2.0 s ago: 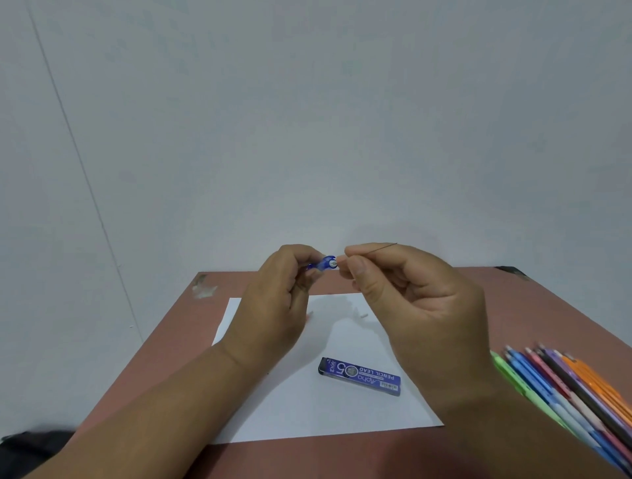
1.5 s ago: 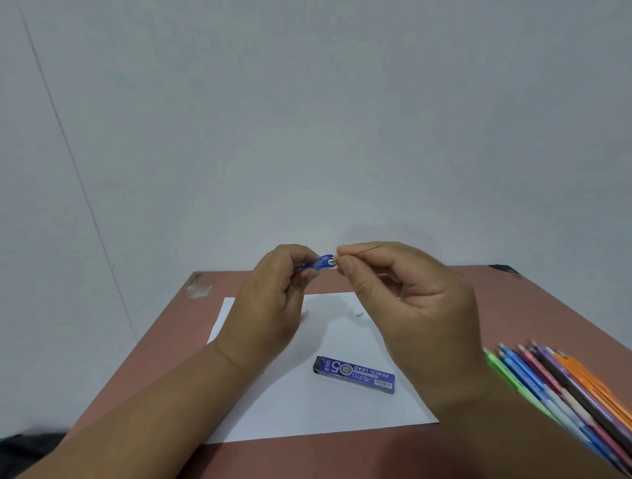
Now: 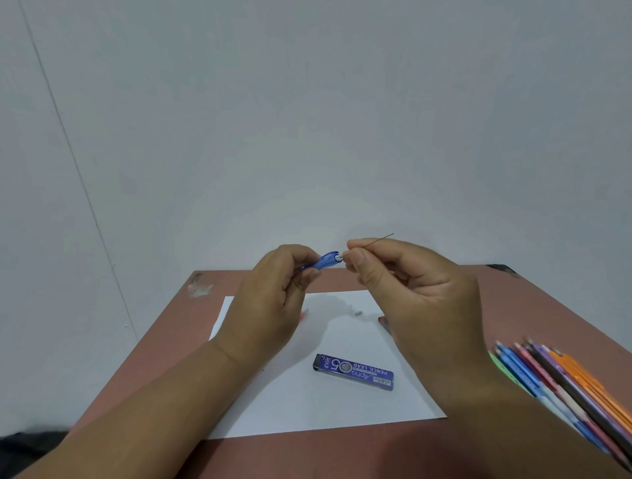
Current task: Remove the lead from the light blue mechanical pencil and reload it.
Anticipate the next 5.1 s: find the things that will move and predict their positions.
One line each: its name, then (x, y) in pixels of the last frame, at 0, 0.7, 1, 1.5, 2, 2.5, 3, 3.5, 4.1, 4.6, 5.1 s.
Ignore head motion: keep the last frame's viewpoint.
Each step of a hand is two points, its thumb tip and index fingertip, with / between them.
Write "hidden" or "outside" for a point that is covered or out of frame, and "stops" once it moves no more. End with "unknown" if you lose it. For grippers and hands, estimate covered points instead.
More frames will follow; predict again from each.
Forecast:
light blue mechanical pencil: (317, 264) (321, 265) (320, 262) (314, 266) (309, 274) (308, 272) (308, 273) (314, 279) (306, 273) stops
small white pencil eraser: (358, 313) (358, 313) (358, 313) (358, 313) (354, 292) (349, 272) (351, 272) (351, 290) (344, 273) (343, 269) hidden
clear pencil cap: (349, 304) (349, 304) (349, 304) (349, 304) hidden hidden hidden hidden hidden (354, 271) (348, 271)
left hand: (309, 266)/(313, 260) (313, 267)/(317, 262) (313, 267)/(316, 262) (312, 270)/(316, 258) (305, 278)/(310, 270) (303, 274)/(306, 269) stops
right hand: (359, 257)/(353, 247) (354, 262)/(347, 246) (363, 261)/(352, 249) (366, 293)/(358, 298) (374, 293)/(369, 303) (362, 272)/(356, 265) (362, 275)/(357, 262) (359, 283)/(350, 258) (353, 300)/(342, 290) (360, 267)/(357, 262) (352, 268)/(354, 262)

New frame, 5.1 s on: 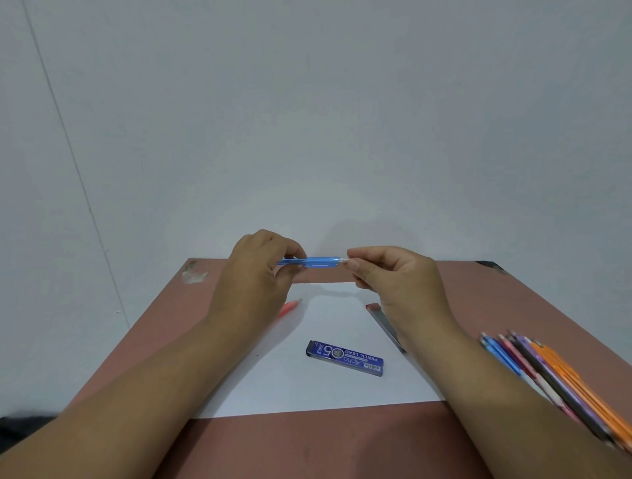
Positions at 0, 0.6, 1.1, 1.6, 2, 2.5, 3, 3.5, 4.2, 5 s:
light blue mechanical pencil: (304, 262) (338, 271) (399, 271) (404, 272) stops
clear pencil cap: (345, 260) (377, 251) (443, 246) (452, 249) stops
purple pencil lead case: (346, 358) (346, 358) (346, 358) (346, 358) (346, 358) (346, 358) (339, 359) (338, 358) (336, 359) (333, 361)
left hand: (295, 265)/(298, 260) (339, 280)/(334, 270) (320, 243)/(358, 298) (313, 246)/(364, 300) (313, 247)/(363, 301) (311, 247)/(361, 304) (312, 248)/(360, 302) (322, 255)/(361, 303) stops
right hand: (348, 259)/(350, 252) (362, 241)/(342, 257) (441, 237)/(427, 251) (445, 243)/(434, 256) (443, 249)/(439, 259) (449, 247)/(436, 259) stops

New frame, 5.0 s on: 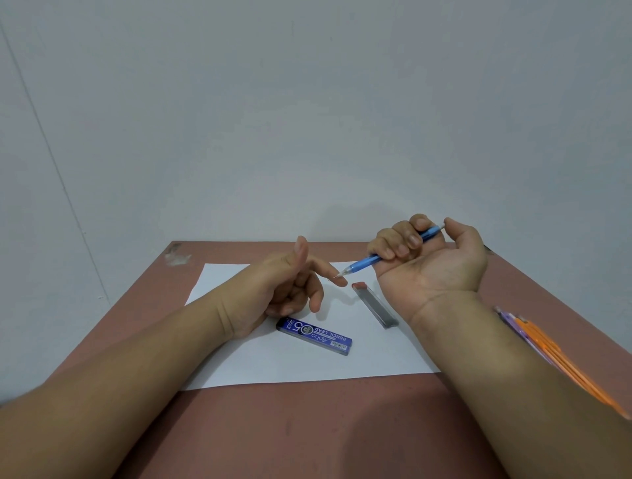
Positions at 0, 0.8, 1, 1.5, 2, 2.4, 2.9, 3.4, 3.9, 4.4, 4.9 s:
light blue mechanical pencil: (393, 250) (392, 251) (391, 252) (390, 258) (391, 258) (389, 256) (386, 257) (372, 250) (373, 251) (366, 262) (460, 290)
clear pencil cap: (442, 226) hidden hidden hidden hidden hidden hidden (408, 215) (399, 217) (389, 223) (448, 246)
left hand: (305, 234)/(343, 281) (308, 233)/(344, 280) (307, 235)/(342, 281) (311, 271)/(311, 269) (322, 294)/(324, 276) (328, 291)/(325, 274) (329, 284)/(325, 275) (331, 288)/(325, 279) (332, 307)/(320, 284) (333, 315)/(328, 282) (418, 326)/(389, 288)
right hand: (436, 221)/(421, 231) (434, 225)/(423, 230) (433, 225)/(422, 231) (430, 229)/(419, 232) (431, 229)/(420, 233) (428, 228)/(422, 232) (426, 229)/(419, 234) (390, 216)/(372, 211) (384, 218)/(377, 224) (374, 227)/(369, 233) (463, 262)/(451, 266)

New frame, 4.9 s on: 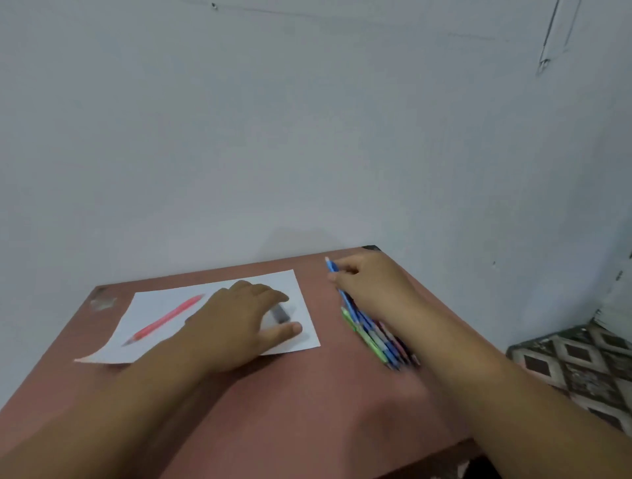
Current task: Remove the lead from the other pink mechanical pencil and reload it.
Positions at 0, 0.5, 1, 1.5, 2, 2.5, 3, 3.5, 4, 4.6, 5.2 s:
light blue mechanical pencil: (342, 289) (417, 313) (421, 315) stops
clear pencil cap: (327, 259) (355, 275) (381, 291) (406, 306) stops
pink mechanical pencil: (164, 319) (164, 319) (164, 319) (164, 319) (152, 321) (173, 283) (175, 277) (167, 281) (167, 287) (175, 288) (173, 288)
clear pencil cap: (202, 294) (202, 294) (202, 294) (202, 294) (207, 286) (212, 276) (217, 266) hidden hidden (226, 302) (226, 302)
small white pencil eraser: hidden hidden hidden hidden hidden hidden hidden (207, 268) (209, 276) (218, 278) (239, 312)
left hand: (300, 323)/(290, 297) (397, 363)/(377, 323) (272, 323)/(264, 303) (159, 307)/(170, 294) (133, 297)/(149, 288) (123, 284)/(144, 262) (178, 277)/(184, 282) (170, 285)/(173, 286) (172, 291)/(174, 290) (183, 293)/(183, 292) (181, 293)/(183, 291)
right hand: (333, 270)/(326, 275) (428, 313)/(426, 325) (385, 293)/(390, 310) (239, 293)/(229, 294) (202, 298)/(184, 306) (220, 274)/(208, 281) (221, 264)/(216, 258) (236, 275)/(226, 260) (233, 296)/(218, 270) (221, 276)/(218, 280) (241, 309)/(238, 309)

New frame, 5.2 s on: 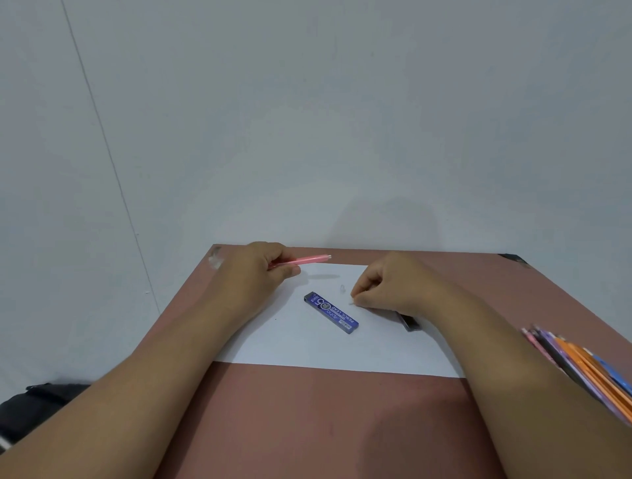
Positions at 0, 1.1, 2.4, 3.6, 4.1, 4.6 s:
purple pencil lead case: (331, 312) (331, 312) (325, 268) (331, 247) stops
pink mechanical pencil: (293, 262) (324, 265) hidden (335, 276) stops
left hand: (295, 268)/(297, 266) (302, 266)/(306, 260) (309, 267)/(310, 254) (300, 246)/(297, 230) (283, 226)/(315, 252) (279, 223)/(326, 270)
right hand: (356, 300)/(354, 299) (361, 256)/(372, 278) (321, 278)/(316, 269) (327, 259)/(326, 247) (353, 245)/(333, 230) (365, 245)/(328, 212)

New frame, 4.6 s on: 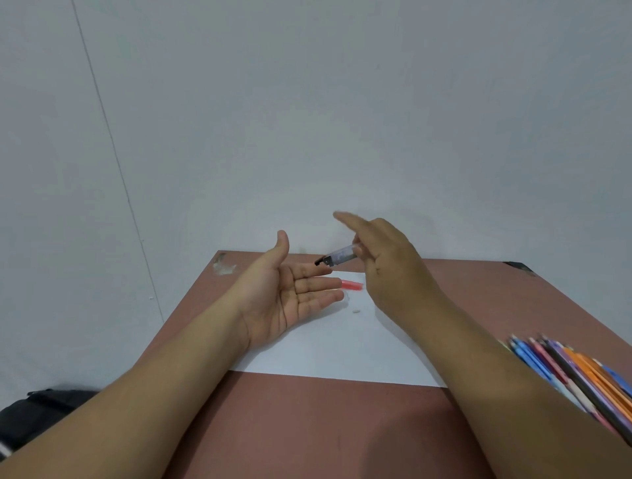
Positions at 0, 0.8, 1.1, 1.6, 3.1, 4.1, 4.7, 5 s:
purple pencil lead case: (342, 256) (336, 259) (335, 263) (334, 264) (333, 268) (329, 265) (336, 259) (347, 260)
left hand: (285, 231)/(332, 277) (284, 229)/(334, 280) (284, 228)/(337, 279) (284, 229)/(337, 279) (285, 228)/(338, 278) (282, 231)/(335, 280) (310, 276)/(330, 282) (321, 281)/(331, 283)
right hand: (370, 253)/(334, 220) (369, 257)/(319, 217) (364, 256)/(331, 196) (368, 264)/(318, 242) (368, 261)/(317, 239) (354, 250)/(305, 203) (362, 245)/(328, 217) (374, 247)/(347, 220)

